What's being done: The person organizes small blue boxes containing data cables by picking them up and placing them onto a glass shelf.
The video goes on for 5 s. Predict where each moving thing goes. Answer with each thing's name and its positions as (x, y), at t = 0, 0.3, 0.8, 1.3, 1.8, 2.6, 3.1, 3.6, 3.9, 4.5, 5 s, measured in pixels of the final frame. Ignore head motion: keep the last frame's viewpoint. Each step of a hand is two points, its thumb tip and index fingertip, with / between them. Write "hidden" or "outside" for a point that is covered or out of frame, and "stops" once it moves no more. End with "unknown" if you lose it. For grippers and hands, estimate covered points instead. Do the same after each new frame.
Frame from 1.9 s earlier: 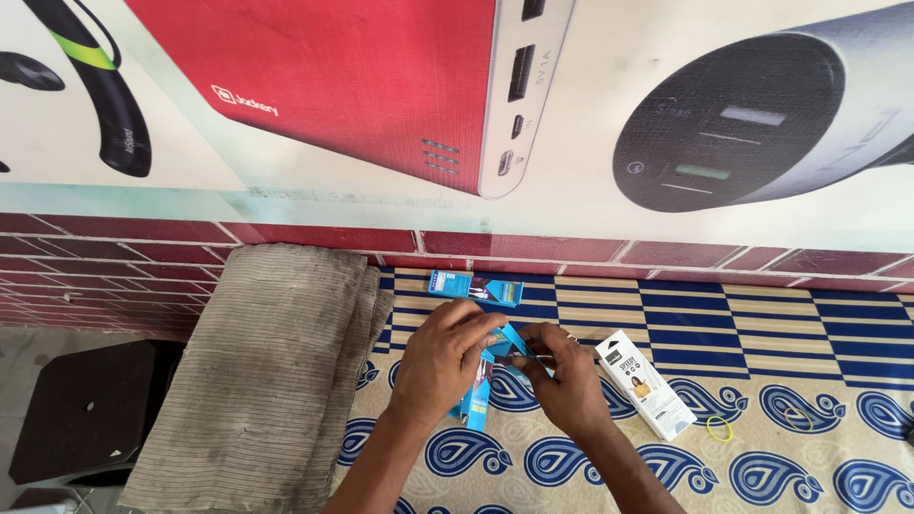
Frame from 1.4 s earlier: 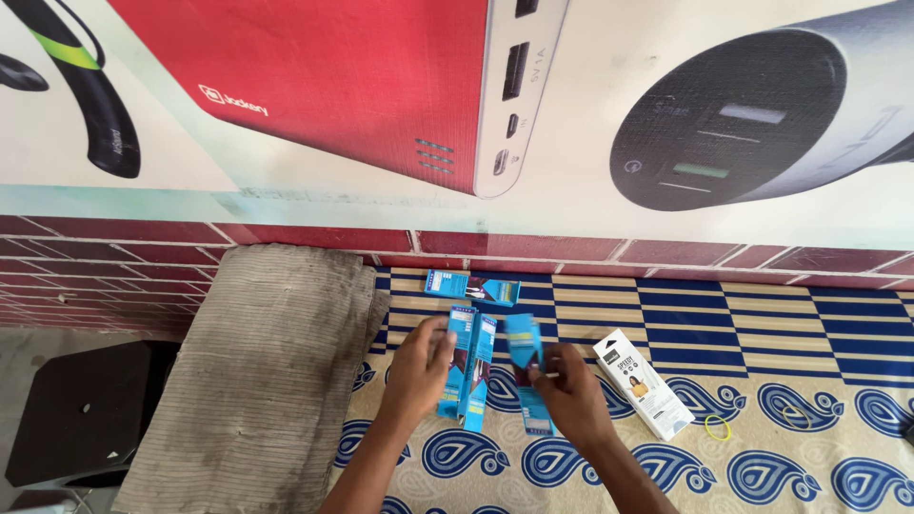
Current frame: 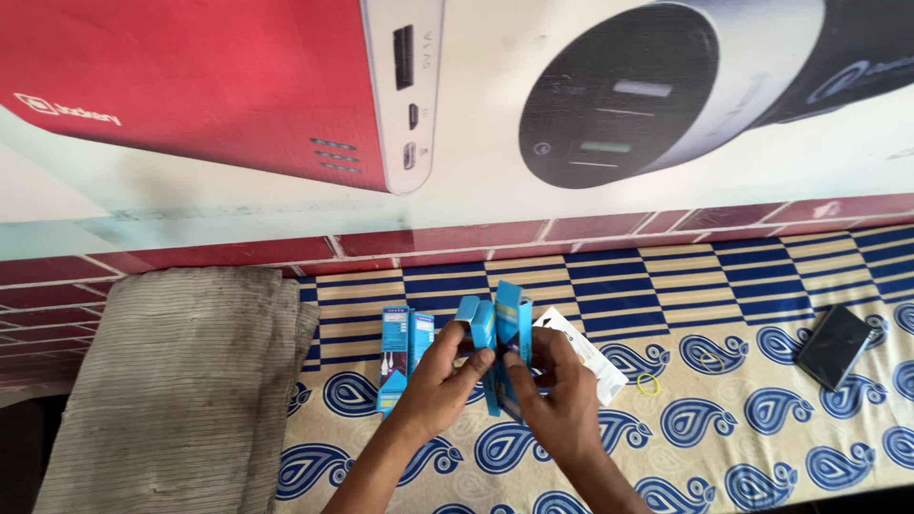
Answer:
blue cable box: (513, 347) (508, 372) (502, 377) (492, 376) (494, 358) (518, 363) (548, 352) (512, 359) (497, 368) (498, 375) (501, 368)
blue cable box: (481, 347) (489, 374) (485, 377) (475, 378) (475, 364) (502, 364) (533, 353) (497, 362) (482, 370) (483, 379) (486, 371)
blue cable box: (421, 350) (421, 350) (421, 350) (421, 350) (421, 350) (395, 361) (463, 375) (447, 388) (465, 409) (449, 395) (452, 391)
left hand: (493, 349)/(491, 323) (499, 368)/(491, 324) (498, 374)/(487, 332) (485, 369)/(474, 338) (494, 358)/(482, 349) (445, 393)/(417, 347) (443, 391)/(431, 370) (442, 352)/(437, 350) (459, 356)/(460, 349) (457, 388)/(451, 359) (462, 381)/(453, 354)
right hand: (511, 357)/(522, 338) (498, 384)/(513, 352) (493, 402)/(504, 357) (485, 407)/(495, 354) (481, 400)/(504, 353) (500, 382)/(520, 342) (530, 371)/(545, 338) (498, 381)/(506, 345) (487, 389)/(483, 357) (484, 395)/(487, 363) (488, 390)/(492, 360)

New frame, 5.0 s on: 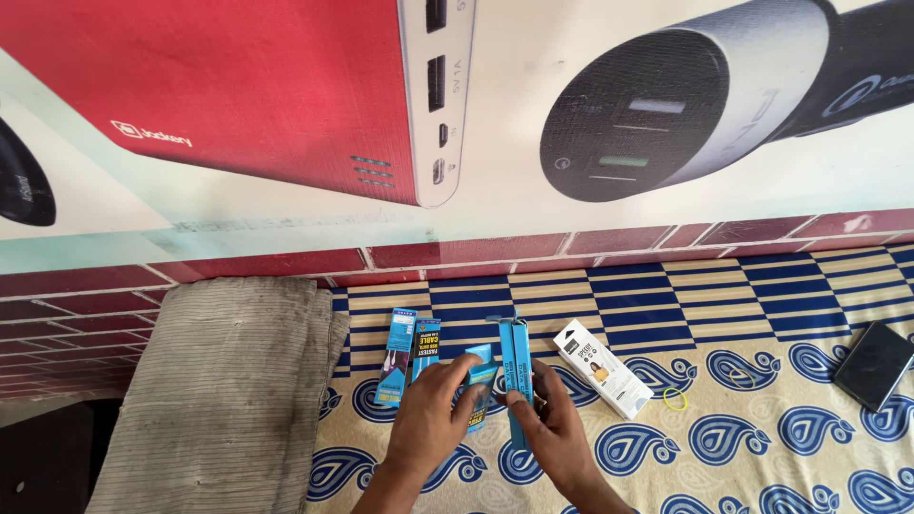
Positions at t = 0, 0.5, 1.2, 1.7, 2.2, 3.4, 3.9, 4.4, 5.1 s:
blue cable box: (524, 374) (524, 353) (519, 343) (518, 363) (561, 353) (520, 330) (520, 330) (496, 344) (482, 335)
blue cable box: (510, 376) (509, 354) (504, 348) (502, 368) (544, 354) (504, 334) (506, 334) (482, 350) (470, 346)
blue cable box: (478, 385) (489, 366) (491, 363) (483, 374) (524, 356) (488, 339) (492, 345) (468, 360) (458, 362)
blue cable box: (426, 356) (426, 356) (426, 356) (426, 356) (426, 356) (467, 352) (476, 361) (455, 383) (443, 385)
left hand: (486, 384)/(477, 358) (497, 325)/(486, 307) (499, 327)/(451, 286) (516, 340)/(501, 306) (441, 387)/(404, 360) (475, 300)/(475, 297) (481, 303)/(477, 288) (483, 329)/(455, 283) (461, 312)/(427, 271)
right hand: (512, 395)/(515, 367) (510, 379)/(523, 336) (495, 388)/(509, 331) (496, 402)/(488, 393) (526, 381)/(520, 377) (499, 359)/(500, 342) (498, 370)/(501, 356) (474, 414)/(478, 379) (507, 367)/(486, 357)

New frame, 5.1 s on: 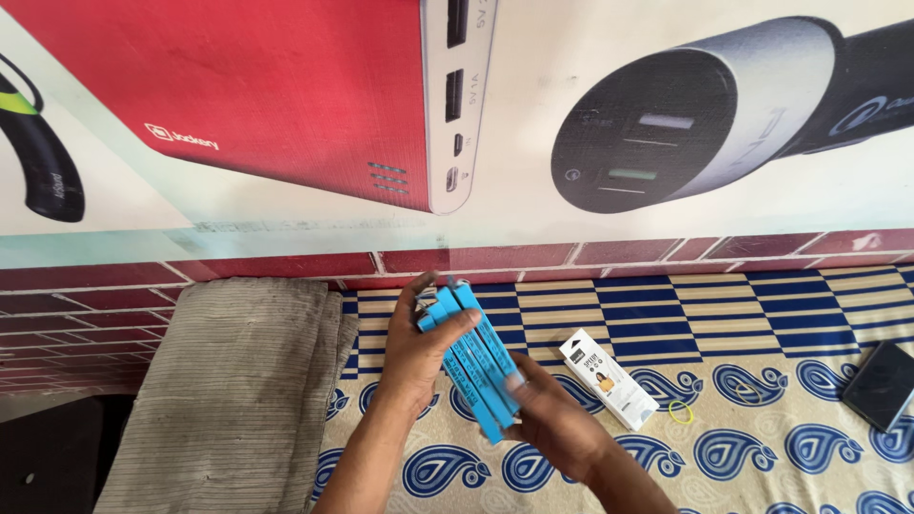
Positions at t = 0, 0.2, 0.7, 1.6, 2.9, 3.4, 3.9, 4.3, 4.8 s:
blue cable box: (491, 340) (500, 338) (507, 343) (569, 345) (566, 337) (561, 331) (541, 342) (519, 333) (500, 327)
blue cable box: (480, 350) (490, 348) (494, 352) (552, 347) (547, 341) (543, 337) (526, 350) (508, 344) (492, 341)
blue cable box: (470, 363) (482, 358) (481, 357) (536, 353) (533, 345) (529, 344) (513, 358) (496, 354) (485, 354)
blue cable box: (461, 378) (471, 375) (468, 367) (519, 355) (515, 346) (513, 348) (500, 365) (485, 363) (477, 365)
blue cable box: (404, 356) (404, 356) (404, 356) (423, 341) (501, 350) (505, 355) (490, 373) (478, 372) (473, 375)
left hand: (472, 316)/(439, 276) (479, 317)/(429, 278) (490, 314)/(429, 263) (423, 369)/(398, 342) (499, 310)/(495, 281) (522, 324)/(491, 288) (537, 334)/(488, 283) (507, 315)/(471, 288) (480, 321)/(451, 310)
right hand: (516, 372)/(495, 362) (571, 345)/(518, 346) (525, 352)/(506, 361) (522, 388)/(522, 381) (518, 384)/(519, 363) (519, 395)/(519, 369) (505, 425)/(512, 399) (493, 419)/(531, 327) (504, 408)/(530, 333)

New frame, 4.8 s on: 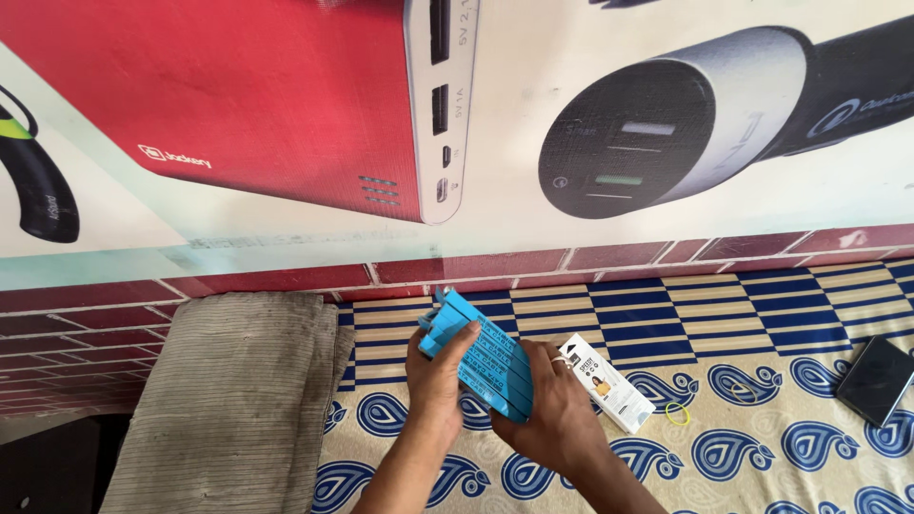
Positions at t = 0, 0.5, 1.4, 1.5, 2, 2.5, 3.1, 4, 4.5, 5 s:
blue cable box: (493, 334) (480, 323) (495, 332) (491, 326) (498, 328) (508, 328) (505, 328) (505, 331) (505, 331) (515, 339)
blue cable box: (486, 348) (481, 334) (496, 344) (492, 336) (499, 338) (508, 339) (505, 338) (505, 342) (505, 342) (516, 350)
blue cable box: (478, 361) (481, 345) (498, 354) (495, 347) (499, 349) (509, 350) (505, 349) (505, 352) (505, 352) (516, 361)
blue cable box: (471, 373) (481, 356) (499, 365) (495, 357) (501, 358) (509, 361) (506, 359) (505, 362) (505, 362) (516, 372)
blue cable box: (464, 383) (481, 367) (499, 375) (496, 368) (501, 367) (510, 371) (506, 370) (506, 371) (506, 371) (517, 381)
left hand: (473, 329)/(444, 318) (475, 372)/(438, 301) (456, 385)/(452, 319) (456, 383)/(450, 316) (460, 379)/(453, 319) (475, 384)/(471, 316) (473, 385)/(468, 320) (496, 382)/(497, 320) (485, 384)/(488, 329) (501, 397)/(513, 329)
right hand: (499, 414)/(522, 339) (520, 380)/(510, 320) (527, 385)/(525, 316) (525, 383)/(524, 317) (528, 387)/(529, 319) (532, 393)/(540, 318) (523, 397)/(553, 336) (534, 388)/(535, 384) (531, 427)/(535, 427) (541, 412)/(555, 327)

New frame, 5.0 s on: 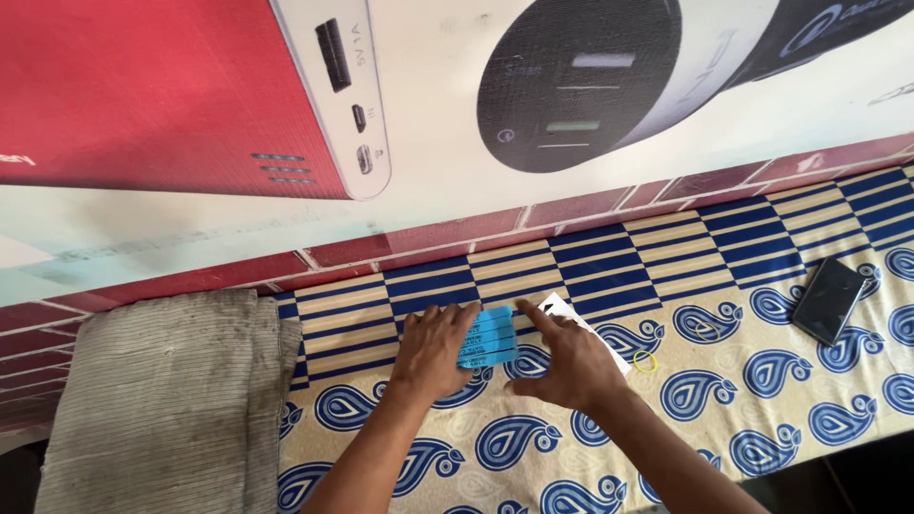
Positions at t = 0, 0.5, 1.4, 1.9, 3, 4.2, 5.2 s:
blue cable box: (480, 316) (494, 320) (523, 311) (483, 322) (477, 333) (462, 334) (456, 340)
blue cable box: (481, 327) (496, 333) (525, 325) (491, 329) (477, 346) (463, 347) (459, 353)
blue cable box: (483, 338) (498, 344) (527, 340) (498, 336) (478, 358) (465, 358) (460, 365)
blue cable box: (484, 350) (499, 356) (529, 353) (506, 343) (479, 369) (466, 369) (462, 376)
blue cable box: (486, 360) (501, 367) (531, 365) (513, 348) (479, 381) (468, 381) (463, 388)
left hand: (471, 378)/(476, 305) (485, 385)/(510, 330) (523, 392)/(508, 294) (509, 365)/(478, 293) (466, 399)/(463, 324) (433, 403)/(415, 333) (445, 414)/(394, 336)
right hand: (512, 394)/(521, 300) (508, 405)/(504, 296) (511, 394)/(507, 344) (507, 356)/(496, 319) (499, 383)/(510, 315) (486, 392)/(514, 327) (486, 400)/(512, 326)

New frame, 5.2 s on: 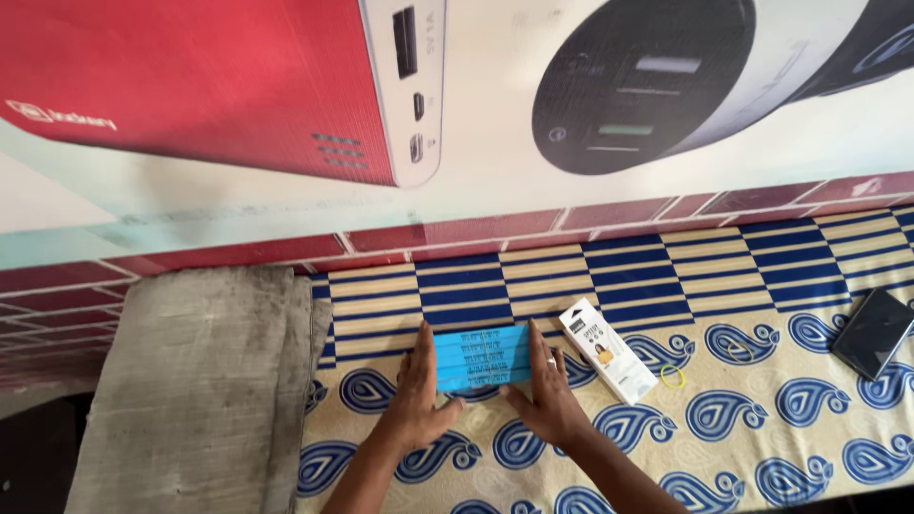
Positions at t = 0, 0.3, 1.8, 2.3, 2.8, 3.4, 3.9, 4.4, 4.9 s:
blue cable box: (481, 334) (483, 335) (490, 335) (495, 330) (496, 330) (493, 338) (502, 338) (518, 343) (548, 326)
blue cable box: (483, 347) (484, 348) (492, 346) (497, 342) (496, 341) (493, 350) (501, 349) (508, 347) (532, 326)
blue cable box: (483, 358) (484, 360) (492, 358) (496, 353) (496, 351) (491, 361) (500, 361) (497, 350) (517, 328)
blue cable box: (484, 370) (485, 371) (493, 369) (496, 364) (496, 361) (489, 373) (499, 372) (487, 355) (502, 329)
blue cable box: (484, 381) (485, 383) (493, 381) (496, 374) (496, 372) (488, 383) (498, 382) (478, 359) (486, 329)
left hand: (465, 406)/(421, 324) (461, 403)/(430, 322) (457, 397)/(448, 327) (461, 386)/(456, 321) (464, 386)/(460, 318) (459, 388)/(467, 317) (457, 382)/(467, 322) (464, 339)/(494, 298) (507, 330)/(500, 288)
right hand: (506, 396)/(538, 325) (514, 394)/(533, 322) (533, 398)/(542, 316) (518, 385)/(524, 315) (516, 389)/(521, 320) (508, 400)/(517, 324) (561, 390)/(581, 343) (500, 381)/(508, 341) (517, 347)/(518, 315)

